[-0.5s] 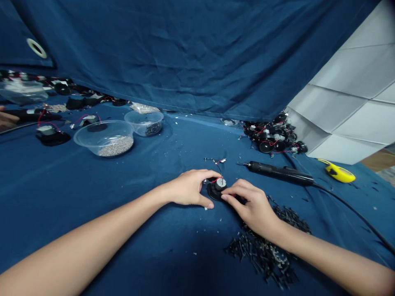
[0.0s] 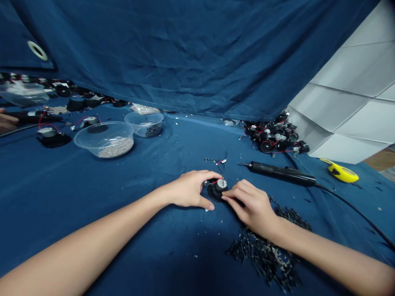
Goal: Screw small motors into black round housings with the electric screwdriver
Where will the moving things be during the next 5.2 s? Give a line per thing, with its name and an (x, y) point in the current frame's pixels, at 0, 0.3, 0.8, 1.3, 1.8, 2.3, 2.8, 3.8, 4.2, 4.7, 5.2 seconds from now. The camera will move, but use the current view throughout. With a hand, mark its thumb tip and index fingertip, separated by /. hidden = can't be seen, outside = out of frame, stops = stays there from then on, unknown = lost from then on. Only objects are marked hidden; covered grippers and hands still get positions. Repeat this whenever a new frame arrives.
black round housing with small motor: (218, 190) (218, 189) (219, 189) (221, 189) (233, 209) stops
red wire lead with small connector board: hidden hidden hidden hidden (214, 192) (213, 191) (205, 162) (186, 229) (174, 199) (211, 169) (210, 161)
left hand: (215, 211)/(225, 181) (214, 211)/(226, 180) (215, 200)/(225, 180) (215, 200)/(225, 179) (218, 214)/(232, 186) (220, 186)/(225, 184) (211, 184)/(212, 184) (198, 234)/(198, 231) (215, 186)/(206, 193) (205, 178)/(222, 167) (215, 188)/(232, 180)
right hand: (228, 198)/(223, 198) (227, 201)/(223, 199) (226, 201)/(223, 200) (235, 207)/(220, 197) (237, 182)/(228, 172) (228, 174)/(220, 163) (224, 194)/(214, 177) (224, 179)/(221, 182) (243, 190)/(238, 190) (250, 191)/(244, 187) (239, 167)/(232, 144)

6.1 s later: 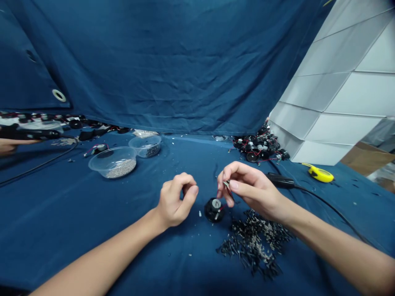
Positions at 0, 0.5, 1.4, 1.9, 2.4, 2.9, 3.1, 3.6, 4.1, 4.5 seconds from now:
red wire lead with small connector board: (227, 189) (229, 207) (242, 245) (241, 237) (251, 223) (248, 193) (249, 198) (240, 225) (234, 238) (236, 240)
left hand: (195, 190)/(197, 190) (209, 196)/(212, 193) (209, 196)/(214, 195) (204, 204)/(220, 194) (203, 204)/(220, 197) (210, 214)/(220, 198) (211, 217)/(221, 199) (213, 217)/(220, 198) (213, 221)/(220, 198) (213, 221)/(220, 199)
right hand: (229, 184)/(225, 182) (230, 210)/(225, 207) (238, 221)/(232, 214) (245, 271)/(237, 260) (254, 245)/(250, 248) (246, 196)/(245, 197) (235, 206)/(237, 203) (228, 231)/(221, 203) (222, 223)/(217, 212) (228, 224)/(222, 207)

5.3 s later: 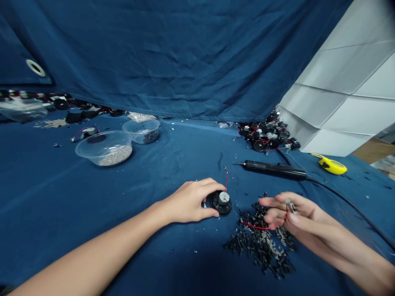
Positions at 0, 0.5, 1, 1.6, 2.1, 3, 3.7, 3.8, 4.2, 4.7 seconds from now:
red wire lead with small connector board: (267, 228) (265, 219) (252, 231) (254, 225) (249, 224) (248, 223) (249, 221) (249, 221) (250, 219) (247, 211)
right hand: (287, 215)/(274, 200) (274, 195)/(255, 179) (256, 202)/(244, 199) (243, 195)/(245, 199) (237, 200)/(236, 204) (234, 203)/(224, 200) (234, 197)/(226, 193) (234, 198)/(225, 196) (236, 197)/(228, 194) (235, 205)/(236, 204)

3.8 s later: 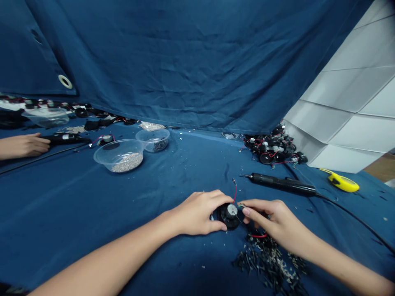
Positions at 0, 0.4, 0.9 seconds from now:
red wire lead with small connector board: (260, 236) (261, 233) (258, 225)
right hand: (244, 211)/(234, 208) (246, 210)/(237, 206) (245, 218)/(246, 217)

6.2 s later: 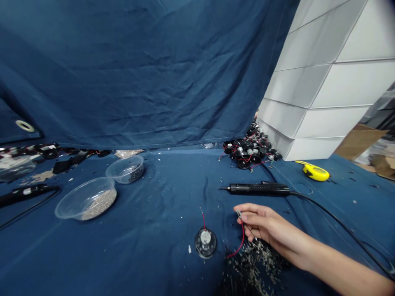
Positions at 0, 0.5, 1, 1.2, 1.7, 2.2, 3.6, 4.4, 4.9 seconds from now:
red wire lead with small connector board: (243, 238) (244, 242) (234, 236) (234, 236) (227, 237) (217, 258) (214, 245) (196, 264) hidden
right hand: (241, 218)/(234, 211) (242, 223)/(235, 214) (245, 220)/(240, 204) (236, 254)/(226, 245) (228, 258)/(223, 258) (216, 253)/(213, 258) (220, 246)/(216, 242) (217, 258)/(210, 253) (211, 253)/(202, 247)

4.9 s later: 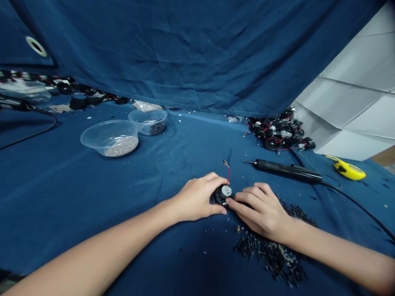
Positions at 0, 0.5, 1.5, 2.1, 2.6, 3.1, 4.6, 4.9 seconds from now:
left hand: (227, 215)/(230, 187) (227, 214)/(230, 187) (229, 213)/(230, 187) (227, 208)/(232, 189) (224, 201)/(230, 192) stops
right hand: (238, 208)/(229, 202) (239, 209)/(231, 205) (234, 203)/(229, 205) (234, 203)/(231, 207) (235, 201)/(232, 206) (235, 225)/(239, 228) (235, 203)/(231, 203) (239, 209)/(232, 204)

